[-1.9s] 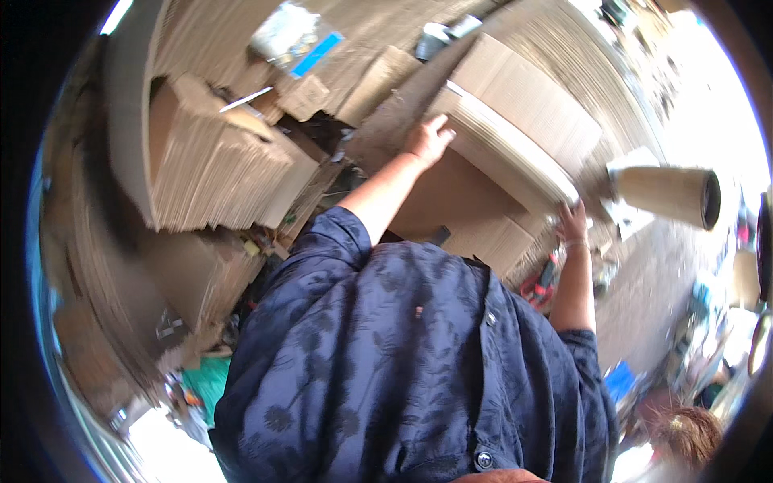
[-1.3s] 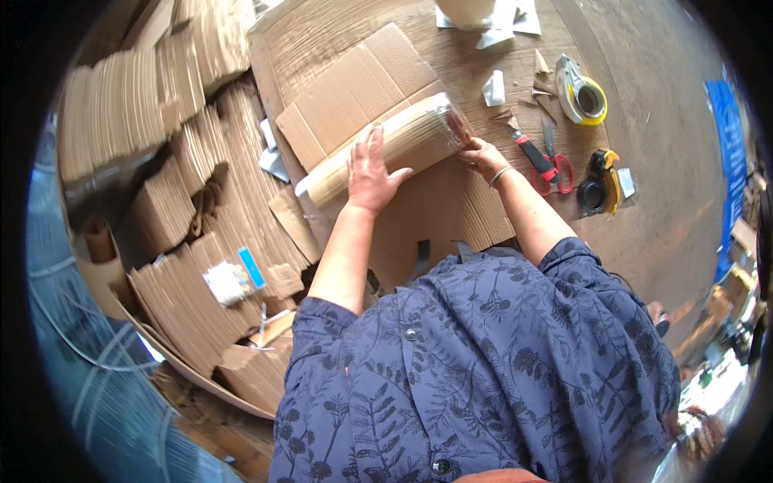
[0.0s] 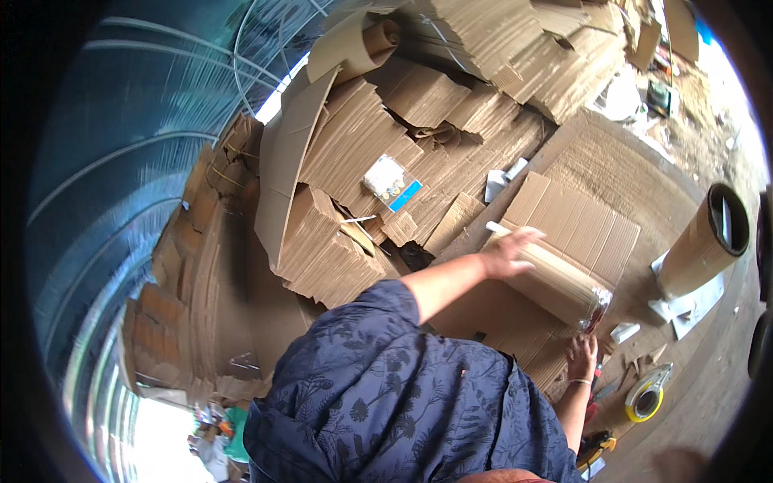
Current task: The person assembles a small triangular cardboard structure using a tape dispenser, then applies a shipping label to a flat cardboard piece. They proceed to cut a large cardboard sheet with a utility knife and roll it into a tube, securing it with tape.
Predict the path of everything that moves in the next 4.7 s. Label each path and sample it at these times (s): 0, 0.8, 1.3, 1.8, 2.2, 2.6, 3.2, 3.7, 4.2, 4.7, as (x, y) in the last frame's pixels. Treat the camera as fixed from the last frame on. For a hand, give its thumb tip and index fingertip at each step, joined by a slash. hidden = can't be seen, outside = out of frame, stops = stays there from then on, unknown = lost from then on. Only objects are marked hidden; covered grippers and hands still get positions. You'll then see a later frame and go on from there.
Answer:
open-ended corrugated cardboard tube: (703, 242) (703, 242) (703, 242) (703, 242) (709, 250) (749, 272) (747, 277) (712, 235) (687, 207) (668, 221)
large creased cardboard sheet: (290, 157) (265, 177) (260, 143) (406, 75) (567, 126) (631, 159) (650, 211) (642, 201) (641, 206) (630, 210)
left hand: (528, 265)/(539, 230) (287, 202)/(292, 193) (265, 236)/(272, 223) (377, 198)/(386, 170) (497, 194)/(501, 177) (570, 199)/(574, 193) (623, 257)/(625, 259) (621, 249)/(621, 240) (579, 232)/(565, 206) (578, 239)/(570, 231)
right hand: (584, 344)/(591, 332) (512, 332)/(517, 327) (524, 350)/(538, 346) (711, 295)/(727, 281) (722, 258)/(732, 253) unknown

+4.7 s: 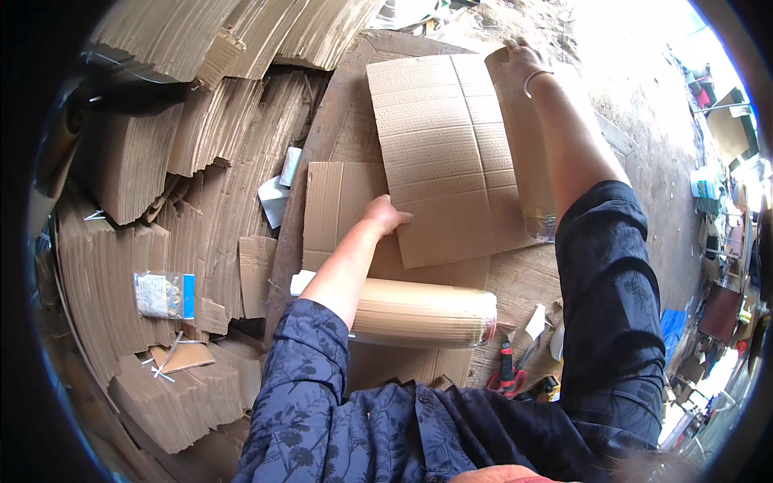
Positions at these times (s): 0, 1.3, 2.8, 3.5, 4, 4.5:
open-ended corrugated cardboard tube: (525, 145) (582, 147) (630, 223) (596, 174) (604, 211) (604, 211)
large creased cardboard sheet: (471, 157) (548, 156) (580, 209) (576, 228) stops
left hand: (411, 217)/(394, 207) (452, 169)/(439, 152) (548, 340)/(549, 321) (497, 238)/(501, 227) (413, 323)/(422, 280) (432, 333)/(450, 284)
right hand: (503, 65)/(501, 38) (583, 184)/(614, 171) (607, 296)/(646, 278) (596, 236)/(624, 209) (577, 269)/(598, 250) (457, 373)/(461, 360)

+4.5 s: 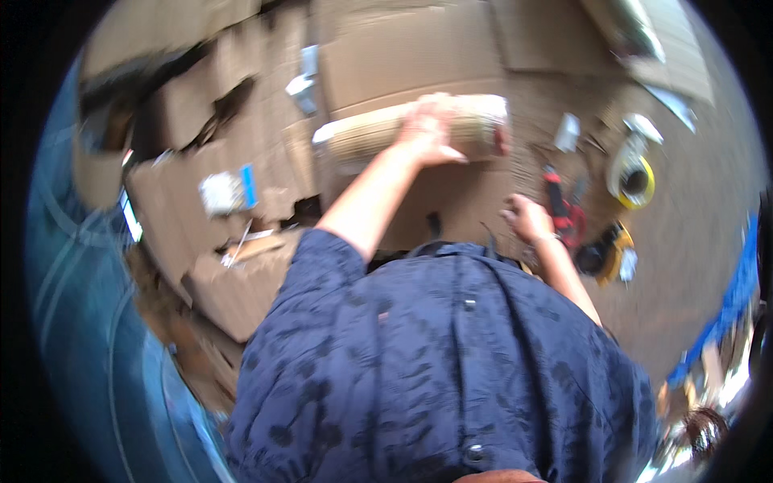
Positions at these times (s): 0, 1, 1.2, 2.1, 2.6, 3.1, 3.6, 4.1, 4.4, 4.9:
cardboard-wrapped roll with taped reddish end: (413, 130) (396, 134) (396, 134) (428, 120) (424, 119) (421, 133) stops
smaller three-panel cardboard sheet: (413, 127) (413, 127) (413, 127) (423, 135) (419, 135) (419, 118) (430, 115) (426, 107) (421, 101) (437, 105)
white paper shipping label: (322, 135) (360, 168) (435, 195) (539, 223) stops
left hand: (458, 159)/(459, 102) (345, 172)/(336, 152) (394, 193)/(387, 169) (428, 149)/(431, 90) (432, 150)/(433, 94) (453, 151)/(448, 104) (374, 276)/(370, 265) (406, 177)/(411, 139) (409, 172)/(411, 151) (414, 173)/(415, 161)
right hand: (503, 213)/(509, 200) (421, 193)/(426, 172) (441, 204)/(448, 189) (493, 237)/(518, 231) (491, 235)/(496, 219) (515, 162)/(509, 159) (527, 161)/(515, 162) (535, 166)/(536, 167) (487, 59)/(487, 41) (448, 36)/(444, 2)

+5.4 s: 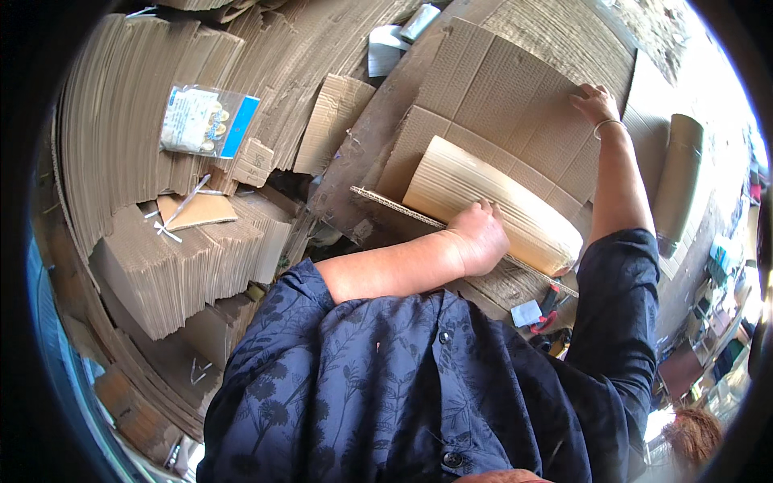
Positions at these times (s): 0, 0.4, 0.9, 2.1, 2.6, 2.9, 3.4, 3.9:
cardboard-wrapped roll with taped reddish end: (495, 203) (495, 203) hidden (534, 222) (536, 231) (537, 228) hidden hidden
smaller three-panel cardboard sheet: (498, 163) (492, 196) (495, 209) (488, 256) (501, 261) (495, 254) (488, 238) (485, 230)
grey and yellow tape dispenser: (603, 298) (603, 298) (603, 298) (603, 298) (604, 288) (606, 326) (556, 306) (557, 317)
left hand: (486, 248)/(484, 229) (489, 237)/(482, 230) (452, 226)/(462, 200) (512, 243)/(523, 214) (512, 246)/(533, 223) (511, 241)/(528, 216) (526, 264)/(539, 244) (536, 280)/(545, 262)
right hand: (569, 99)/(579, 85) (538, 241)/(558, 199) (518, 259)/(527, 231) (584, 282)/(608, 288) (601, 284)/(611, 283) (617, 344)/(624, 324) (535, 324)/(575, 307) (550, 343)/(584, 325)

